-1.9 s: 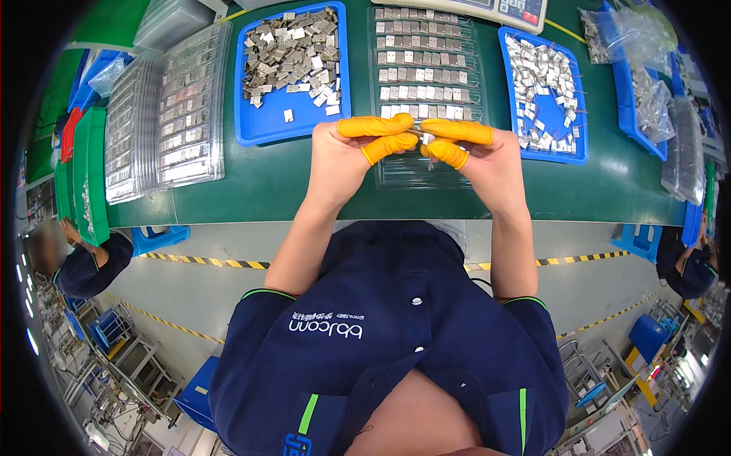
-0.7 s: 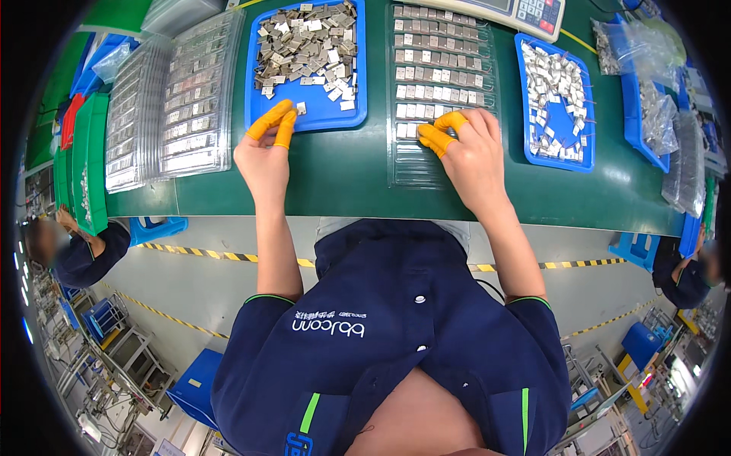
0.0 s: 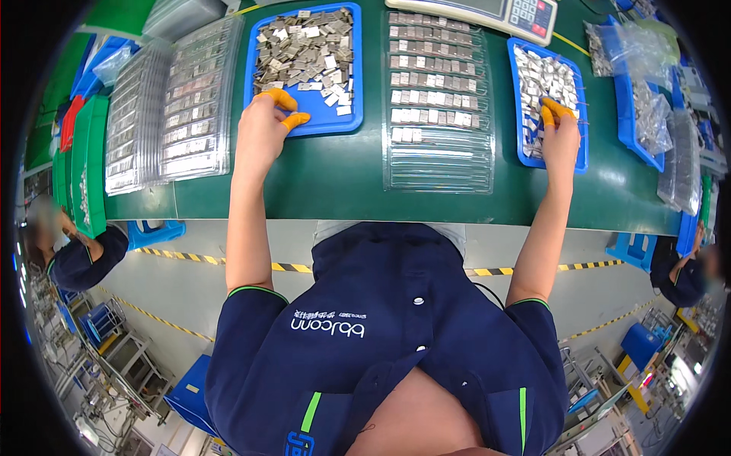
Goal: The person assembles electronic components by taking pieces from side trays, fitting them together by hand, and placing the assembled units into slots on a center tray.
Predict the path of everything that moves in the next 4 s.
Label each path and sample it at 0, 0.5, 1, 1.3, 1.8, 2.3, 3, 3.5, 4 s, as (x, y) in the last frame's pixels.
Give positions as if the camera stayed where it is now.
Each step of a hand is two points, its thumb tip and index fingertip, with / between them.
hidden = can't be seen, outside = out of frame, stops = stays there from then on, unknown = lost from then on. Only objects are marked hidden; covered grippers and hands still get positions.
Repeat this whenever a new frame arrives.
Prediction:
silver metal shell: (295, 112) (291, 111) (339, 99) (392, 106) (405, 128) (433, 162) (425, 138) stops
white component with wire lead: hidden hidden (535, 103) (428, 114) (417, 132) hidden hidden hidden hidden
left hand: (305, 118)/(293, 108) (291, 119)/(284, 106) (331, 108)/(329, 95) (382, 113)/(380, 94) (395, 137)/(397, 117) (416, 166)/(423, 145) (269, 109)/(263, 95) (330, 104)/(320, 90) (333, 99)/(330, 85)
right hand: (547, 119)/(551, 113) (543, 114)/(547, 104) (545, 107)/(545, 93) (436, 125)/(436, 98) (428, 142)/(428, 114) (434, 176)/(431, 156) (436, 148)/(436, 138) (536, 116)/(541, 106) (552, 113)/(557, 106)

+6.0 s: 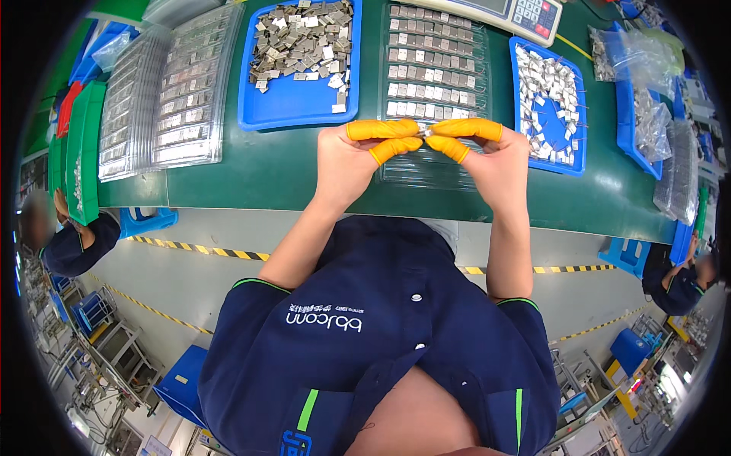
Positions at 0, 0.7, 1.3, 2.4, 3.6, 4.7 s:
silver metal shell: hidden hidden hidden (331, 76) (419, 104) (424, 148)
left hand: (407, 143)/(407, 125) (362, 102)/(363, 86) (318, 98)/(307, 81) (326, 89)/(320, 71) (406, 118)/(404, 95) (406, 153)/(408, 136)
right hand: (441, 143)/(441, 126) (456, 147)/(456, 134) (511, 118)/(519, 103) (545, 141)/(548, 126) (449, 113)/(453, 92) (430, 156)/(430, 141)

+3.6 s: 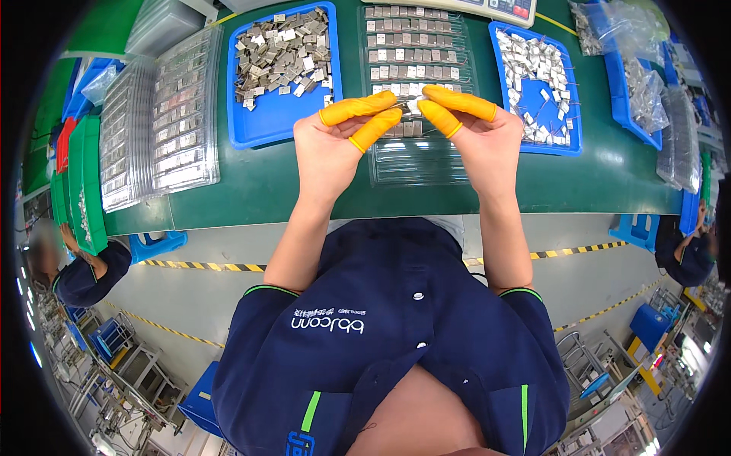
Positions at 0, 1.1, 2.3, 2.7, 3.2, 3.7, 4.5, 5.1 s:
silver metal shell: (401, 105) (411, 149) (403, 124) (419, 128) (426, 128) stops
silver metal shell: hidden hidden hidden hidden hidden hidden (331, 103) (410, 118)
white component with wire lead: hidden hidden hidden hidden hidden hidden (548, 99) (424, 111)
left hand: (390, 121)/(386, 98) (395, 155)/(395, 138) (402, 134)/(407, 156) (414, 136)/(424, 153) (272, 118)/(290, 114) (265, 108)/(276, 104) (329, 114)/(321, 98) (399, 131)/(402, 116)
right hand: (432, 110)/(434, 88) (418, 155)/(417, 140) (447, 121)/(456, 90) (434, 141)/(434, 128) (446, 136)/(443, 128) (552, 110)/(559, 101) (553, 105)/(556, 97) (436, 121)/(440, 104)

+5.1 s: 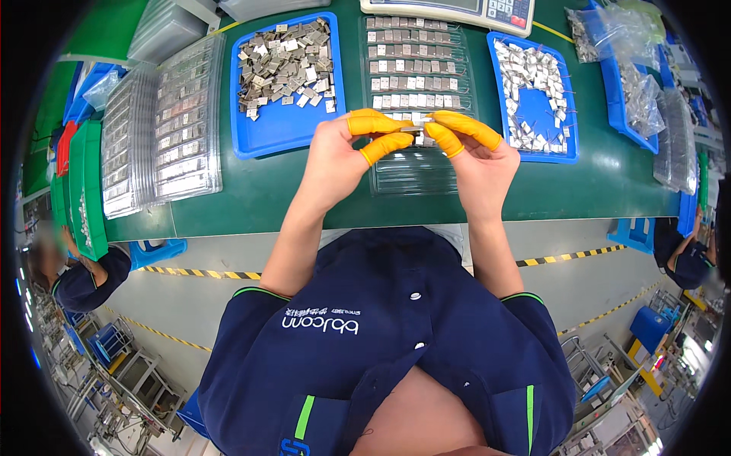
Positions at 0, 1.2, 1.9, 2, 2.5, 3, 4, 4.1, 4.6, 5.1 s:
silver metal shell: (411, 129) (439, 183) (430, 149) (413, 140) (430, 136) (440, 139) stops
silver metal shell: hidden hidden hidden hidden hidden hidden hidden hidden (318, 96) (390, 105)
white component with wire lead: hidden hidden hidden hidden hidden hidden hidden hidden (487, 118) (421, 111)
left hand: (400, 141)/(403, 127) (429, 196)/(435, 187) (424, 169)/(424, 171) (410, 157)/(410, 164) (417, 146)/(417, 156) (310, 133)/(311, 154) (328, 126)/(322, 116) (325, 124)/(320, 114) (307, 103)/(306, 90) (378, 116)/(378, 93)
right hand: (436, 132)/(440, 115) (440, 199)/(441, 179) (447, 167)/(451, 150) (471, 146)/(480, 131) (440, 153)/(443, 142) (465, 147)/(457, 137) (535, 108)/(541, 100) (543, 105)/(547, 99) (495, 126)/(497, 111) (427, 127)/(429, 103)

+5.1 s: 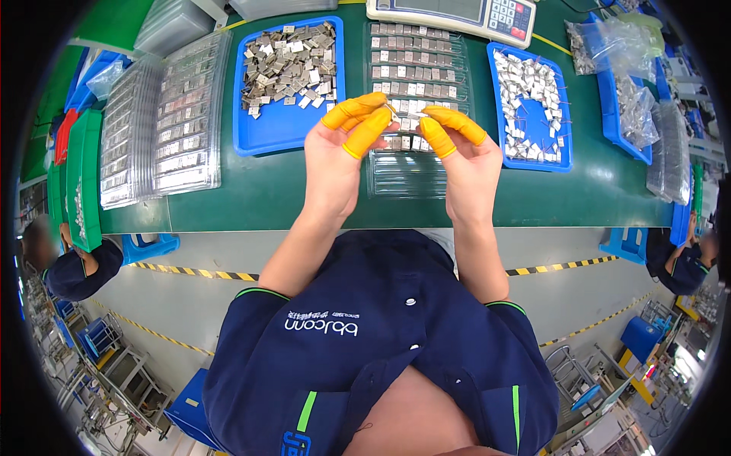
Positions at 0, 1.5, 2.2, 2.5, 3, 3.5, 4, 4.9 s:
silver metal shell: (391, 109) (419, 146) (418, 152) (426, 144) (444, 147) stops
left hand: (378, 120)/(380, 98) (410, 148)/(413, 119) (404, 161)/(406, 151) (409, 151)/(408, 143) (426, 162)/(431, 153) (325, 128)/(328, 119) (296, 112)/(290, 97) (330, 120)/(327, 102)
right hand: (425, 132)/(428, 109) (416, 165)/(420, 138) (439, 157)/(427, 130) (443, 148)/(444, 132) (451, 158)/(456, 149) (458, 155)/(456, 146) (511, 117)/(515, 102) (531, 124)/(538, 110)

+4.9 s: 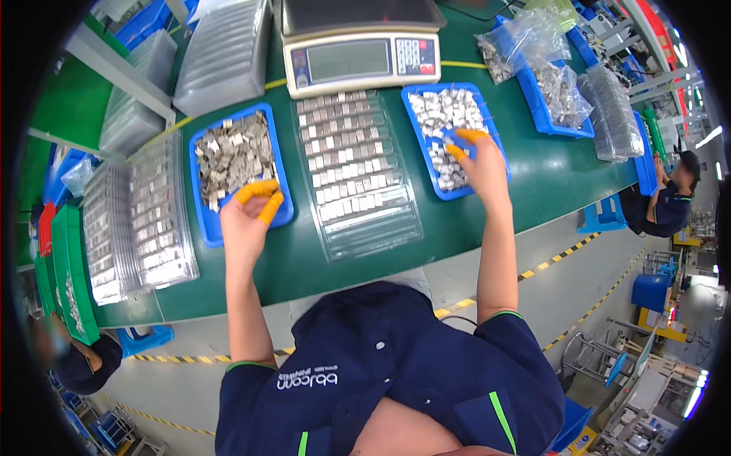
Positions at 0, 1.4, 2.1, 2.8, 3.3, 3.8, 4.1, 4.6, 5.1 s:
silver metal shell: (279, 189) (356, 182) (367, 189) (366, 190) (383, 197) (389, 197) stops
left hand: (278, 202)/(272, 186) (346, 194)/(343, 176) (356, 199)/(356, 182) (359, 198)/(356, 194) (375, 195)/(379, 196) (232, 193)/(271, 197) (206, 209)/(238, 209) (265, 190)/(251, 181) (269, 199)/(258, 187)
right hand: (461, 150)/(464, 134) (381, 189)/(380, 170) (371, 199)/(368, 186) (388, 201)/(374, 181) (396, 199)/(395, 186) (409, 198)/(403, 194) (406, 199)/(402, 190) (454, 153)/(452, 141) (460, 151)/(464, 140)

